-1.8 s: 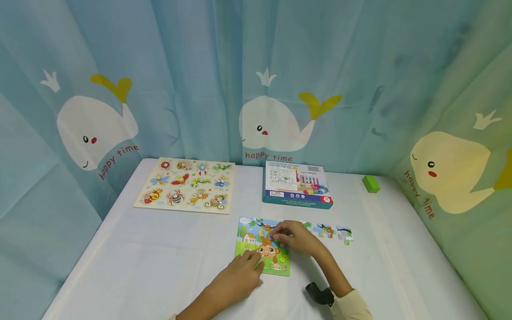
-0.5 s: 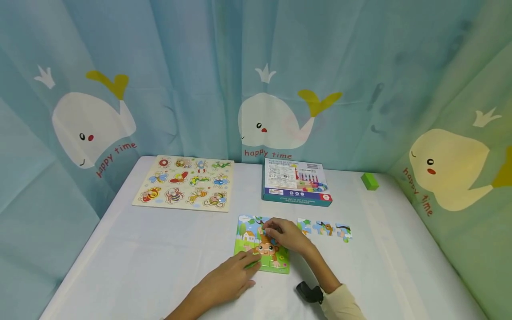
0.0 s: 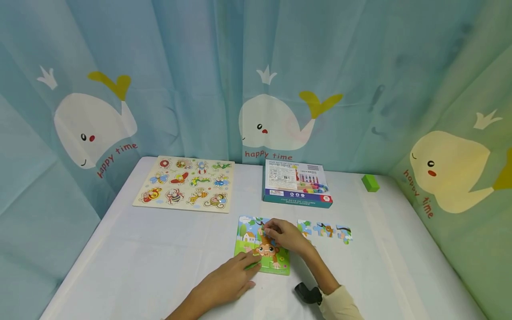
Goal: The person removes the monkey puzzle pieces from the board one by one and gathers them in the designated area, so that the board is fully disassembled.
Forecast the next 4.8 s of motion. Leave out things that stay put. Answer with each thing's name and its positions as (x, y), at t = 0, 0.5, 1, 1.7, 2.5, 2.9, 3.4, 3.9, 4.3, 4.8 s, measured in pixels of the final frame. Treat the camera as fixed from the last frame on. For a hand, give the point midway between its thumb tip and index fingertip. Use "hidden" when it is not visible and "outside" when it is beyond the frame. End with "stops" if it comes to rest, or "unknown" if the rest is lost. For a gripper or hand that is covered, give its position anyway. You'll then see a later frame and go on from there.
jigsaw piece with monkey face: (264, 243) (264, 243) (264, 242) (264, 242) (266, 241) (268, 242) (280, 236) (301, 238) (316, 241) (326, 252)
right hand: (274, 230) (273, 231) (273, 233) (274, 234) (278, 230) (280, 229) (289, 222) (313, 227) (330, 234) (340, 244)

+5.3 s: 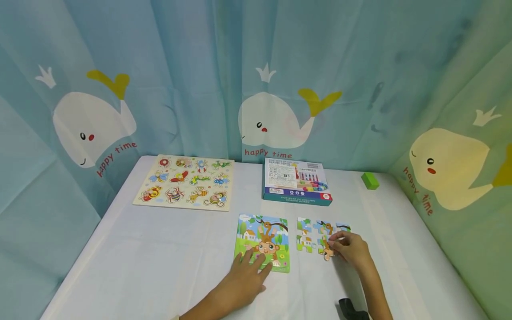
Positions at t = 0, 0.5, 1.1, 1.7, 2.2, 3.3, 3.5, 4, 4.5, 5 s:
jigsaw piece with monkey ear and sky: (278, 244) (278, 244) (278, 244) (278, 243) (277, 240) (276, 239) (276, 239) (279, 235) (301, 230) (335, 236)
right hand: (341, 244) (319, 232) (291, 235) (284, 241) (284, 240) (289, 228) (291, 228) (296, 226) (315, 221) (353, 231)

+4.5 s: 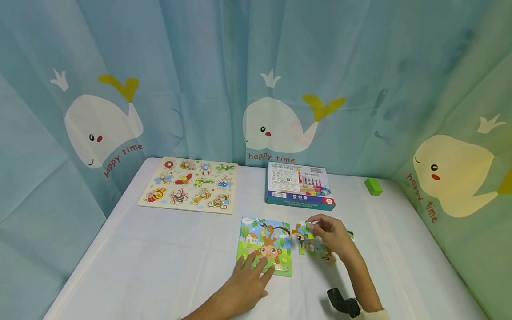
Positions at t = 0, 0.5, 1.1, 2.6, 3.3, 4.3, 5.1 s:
jigsaw piece with monkey ear and sky: (303, 234) (337, 240) (350, 254) stops
right hand: (318, 225) (355, 236) (366, 251) (347, 233) (271, 243) (258, 251) (259, 254)

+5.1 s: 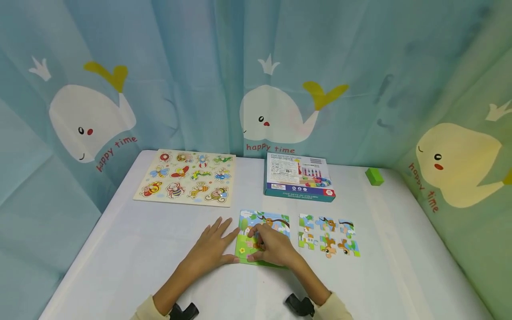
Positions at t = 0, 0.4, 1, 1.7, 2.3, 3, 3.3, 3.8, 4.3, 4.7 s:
right hand: (258, 248) (257, 248) (257, 248) (257, 248) (258, 249) (257, 248) (257, 248) (257, 247) (262, 240) (262, 236)

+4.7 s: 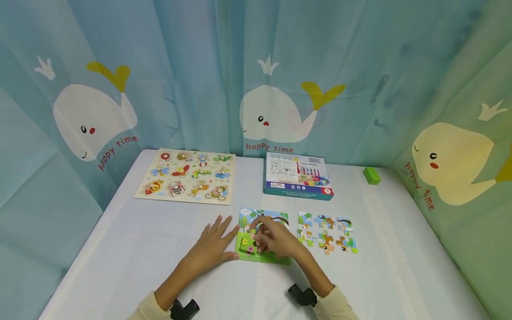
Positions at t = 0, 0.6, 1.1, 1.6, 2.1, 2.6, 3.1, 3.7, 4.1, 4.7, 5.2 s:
green corner jigsaw piece with flowers: (248, 243) (266, 232) (297, 242) (305, 260) (306, 259) (306, 260) (305, 264) stops
right hand: (262, 233) (282, 224) (311, 236) (320, 256) (321, 255) (322, 255) (316, 248) (285, 245) (279, 247) stops

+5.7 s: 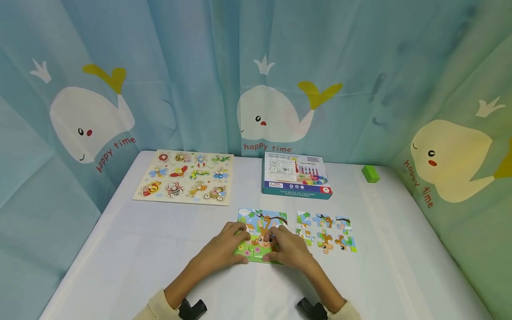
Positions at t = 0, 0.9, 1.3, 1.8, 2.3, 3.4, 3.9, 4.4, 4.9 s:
green edge jigsaw piece with monkey chin: (261, 250) (258, 249) (258, 247) (261, 247) (265, 247) (265, 248) (278, 244) (326, 258) (330, 266)
right hand: (275, 251) (273, 251) (274, 249) (276, 246) (282, 242) (280, 244) (294, 240) (338, 251) (343, 259)

